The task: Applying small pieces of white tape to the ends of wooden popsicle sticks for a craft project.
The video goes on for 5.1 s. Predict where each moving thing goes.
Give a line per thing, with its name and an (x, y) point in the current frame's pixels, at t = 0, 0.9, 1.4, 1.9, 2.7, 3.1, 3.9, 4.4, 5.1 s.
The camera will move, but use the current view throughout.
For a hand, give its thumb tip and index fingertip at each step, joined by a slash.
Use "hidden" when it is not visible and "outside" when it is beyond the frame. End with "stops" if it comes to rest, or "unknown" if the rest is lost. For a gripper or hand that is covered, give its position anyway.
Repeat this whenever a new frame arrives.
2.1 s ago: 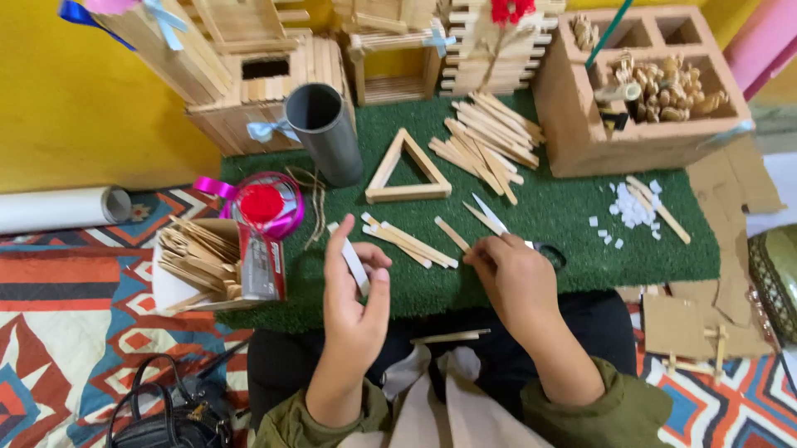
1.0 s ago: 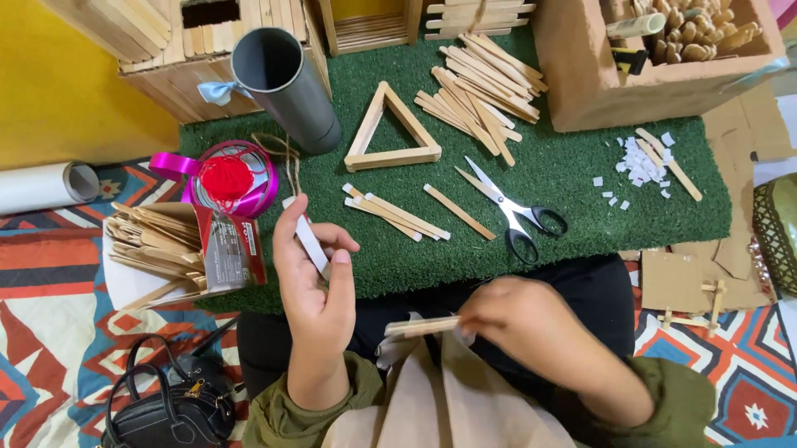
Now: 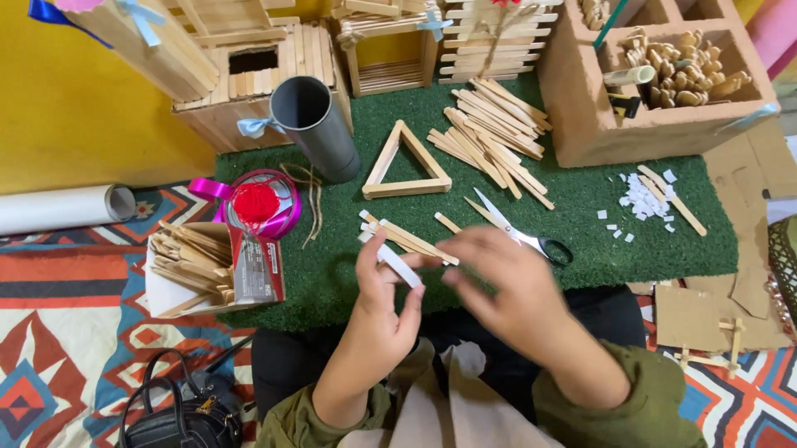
roll of white tape: (396, 263) (386, 271) (394, 282) (416, 309) (419, 314) (424, 309) (422, 308) (440, 291) (464, 303)
black-handled scissors: (513, 233) (519, 242) (509, 263) (465, 299) (468, 297) (473, 302) (522, 232) stops
left hand: (420, 294)/(384, 229) (392, 280)/(386, 248) (391, 274)/(395, 247) (414, 313)/(423, 282) (420, 316)/(430, 289) (423, 321)/(434, 298) (416, 310)/(416, 265) (444, 313)/(447, 255) (466, 342)/(455, 258)
right hand: (450, 280)/(440, 247) (541, 284)/(542, 242) (544, 310)/(511, 259) (499, 352)/(477, 298) (499, 358)/(479, 301) (513, 329)/(483, 302) (543, 268)/(535, 240) (458, 274)/(464, 268) (473, 282)/(474, 272)

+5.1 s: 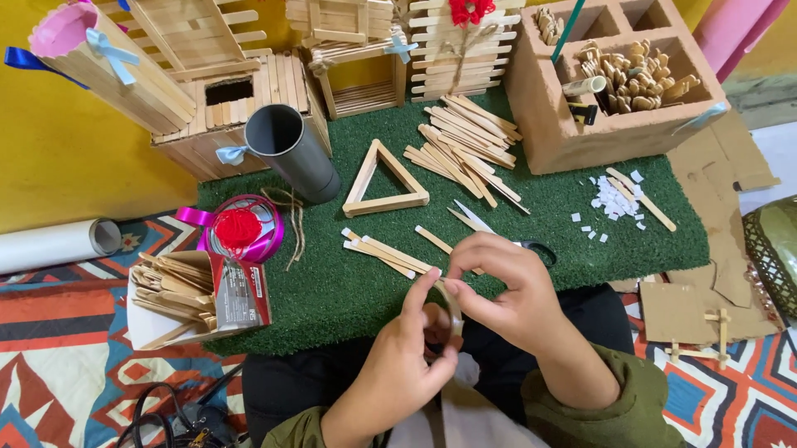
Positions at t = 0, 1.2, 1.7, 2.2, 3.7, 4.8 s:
roll of white tape: (447, 312) (389, 265) (389, 264) (389, 263) (393, 283) (398, 271)
popsicle stick with white-taped tip: (440, 244) (373, 283) (379, 280) (374, 280) (431, 294) (371, 252)
left hand: (452, 351)/(434, 269) (403, 298)/(396, 308) (409, 302)/(401, 308) (407, 301)/(400, 307) (418, 327)/(406, 290) (428, 319)/(420, 276)
right hand: (452, 291)/(451, 281) (440, 297)/(443, 293) (428, 312)/(426, 308) (426, 310)/(427, 306) (441, 321)/(443, 321) (429, 308)/(427, 290)

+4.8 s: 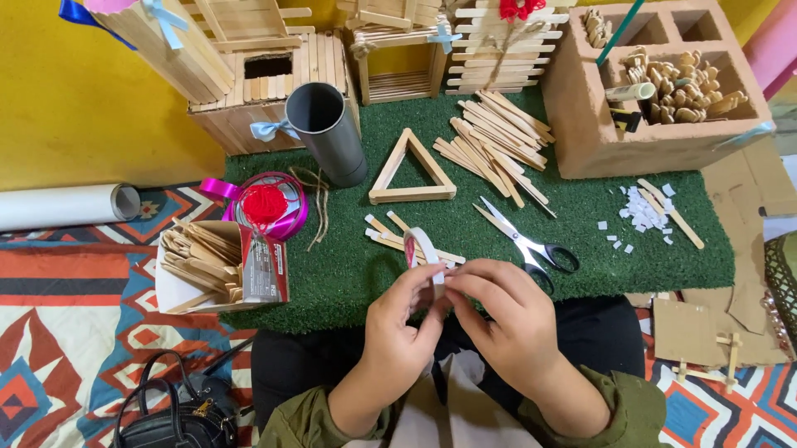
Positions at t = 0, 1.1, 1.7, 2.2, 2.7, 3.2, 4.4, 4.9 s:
roll of white tape: (422, 259) (402, 282) (418, 312) (421, 314) (425, 312) (421, 298) (441, 282) (381, 260)
black-handled scissors: (523, 241) (499, 266) (468, 297) (470, 300) (472, 298) (505, 237) stops
left hand: (447, 309)/(444, 266) (403, 288)/(410, 261) (424, 314)/(432, 286) (427, 320)/(439, 295) (428, 324)/(441, 301) (425, 301)/(424, 263) (446, 312)/(364, 233) (405, 289)/(387, 242)
right hand: (452, 299)/(452, 280) (537, 311)/(507, 263) (504, 342)/(478, 293) (502, 346)/(478, 297) (512, 333)/(481, 287) (535, 274)/(527, 236) (473, 249)/(477, 244) (550, 209)/(568, 190)

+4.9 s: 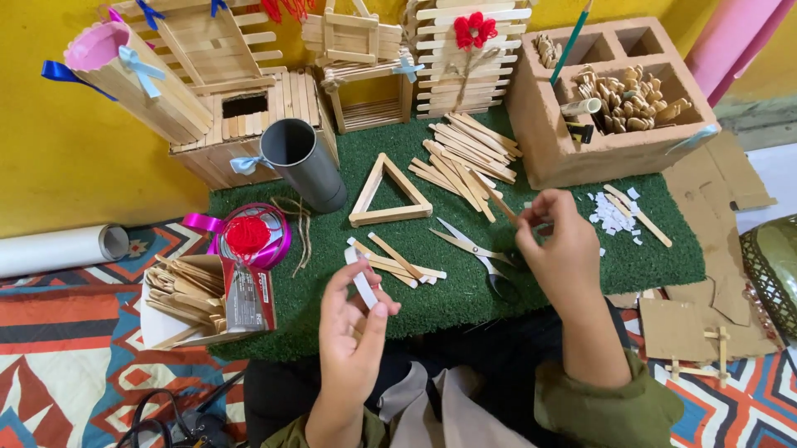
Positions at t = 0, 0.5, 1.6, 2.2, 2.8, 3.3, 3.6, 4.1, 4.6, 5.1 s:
roll of white tape: (362, 281) (384, 265) (389, 275) (401, 286) (403, 291) (401, 281) (387, 285) (342, 263) (353, 269) (379, 297)
black-handled scissors: (479, 253) (479, 253) (479, 253) (479, 253) (479, 253) (479, 253) (479, 253) (479, 253) (485, 272) (425, 303)
wooden popsicle stick: (497, 199) (384, 291) (393, 307) (414, 325) (415, 328) (398, 325) (412, 273) (429, 257) stops
plain wooden popsicle stick: (494, 195) (383, 285) (506, 212) stops
left hand: (387, 308)/(368, 264) (413, 306)/(407, 280) (402, 303)/(406, 287) (424, 330)/(430, 316) (423, 342)/(432, 331) (419, 319)/(425, 305) (408, 307)/(395, 258) (362, 291)/(353, 264) (365, 295)/(337, 247) (378, 305)/(378, 281)
right hand: (523, 224)/(537, 206) (431, 323)/(446, 329) (536, 228)/(549, 222) (422, 296)/(422, 294) (421, 306)/(435, 298) (437, 317)/(437, 288) (447, 301)/(446, 285) (451, 276)/(465, 256) (523, 299)/(512, 259) (467, 361)/(453, 297)

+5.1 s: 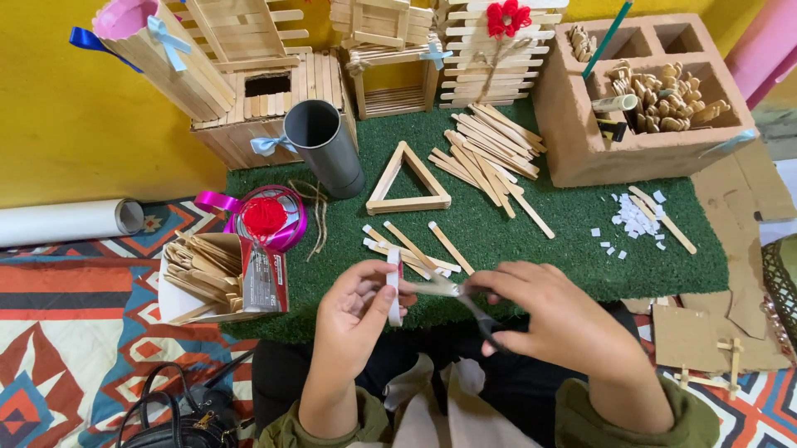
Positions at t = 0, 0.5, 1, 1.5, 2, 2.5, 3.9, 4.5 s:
roll of white tape: (395, 286) (413, 295) (417, 294) (402, 289) (446, 317) (464, 321) (362, 272) (362, 272)
black-handled scissors: (458, 292) (450, 300) (457, 302) (512, 239) stops
wooden popsicle stick: (451, 249) (451, 249) (451, 249) (451, 249) (451, 249) (451, 249) (421, 251) (419, 252)
left hand: (394, 294)/(394, 269) (412, 318)/(418, 293) (411, 329)/(421, 303) (404, 302)/(396, 262) (443, 330)/(448, 280) (464, 356)/(465, 275) (448, 295)/(442, 294) (441, 293)/(442, 294)
right hand: (481, 355)/(470, 289) (499, 325)/(464, 297) (509, 329)/(470, 287) (533, 280)/(533, 255) (459, 287)/(457, 279) (467, 288)/(472, 284) (464, 293)/(468, 281) (456, 297)/(455, 295)

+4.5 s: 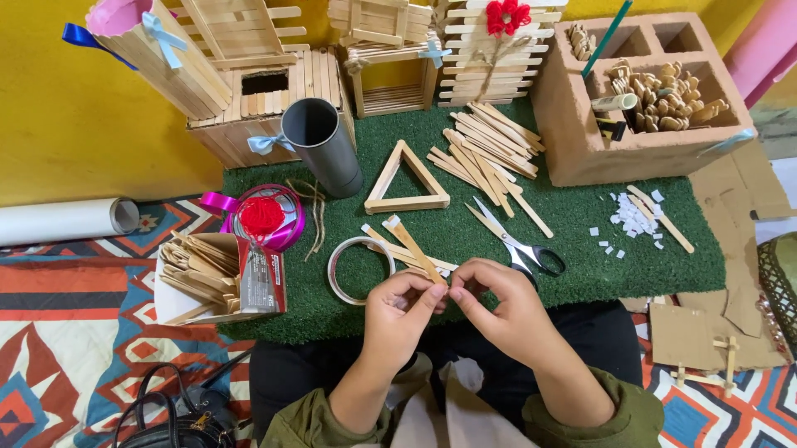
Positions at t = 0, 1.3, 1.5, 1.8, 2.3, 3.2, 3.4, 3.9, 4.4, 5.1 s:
roll of white tape: (361, 271) (361, 271) (358, 264) (357, 259) (358, 267) (424, 295) (430, 302) (432, 306) (420, 296) (435, 310)
black-handled scissors: (512, 243) (512, 243) (512, 243) (512, 243) (506, 237) (464, 307) (464, 309) (467, 306) (523, 246) (508, 253)
left hand: (440, 292)/(440, 293) (442, 311)/(438, 267) (405, 290)/(387, 247) (387, 281)/(385, 247) (357, 287)/(345, 259) (412, 318)/(419, 290) (416, 322)/(428, 299) (425, 326)/(434, 309) (415, 317)/(406, 283) (436, 326)/(436, 286)
right hand: (455, 296)/(454, 295) (455, 308)/(454, 306) (464, 277)/(462, 272) (460, 278)/(453, 266) (520, 261)/(516, 239) (485, 376)/(478, 302) (515, 339)/(477, 301) (498, 332)/(480, 302) (541, 275)/(553, 243) (442, 296)/(443, 280)

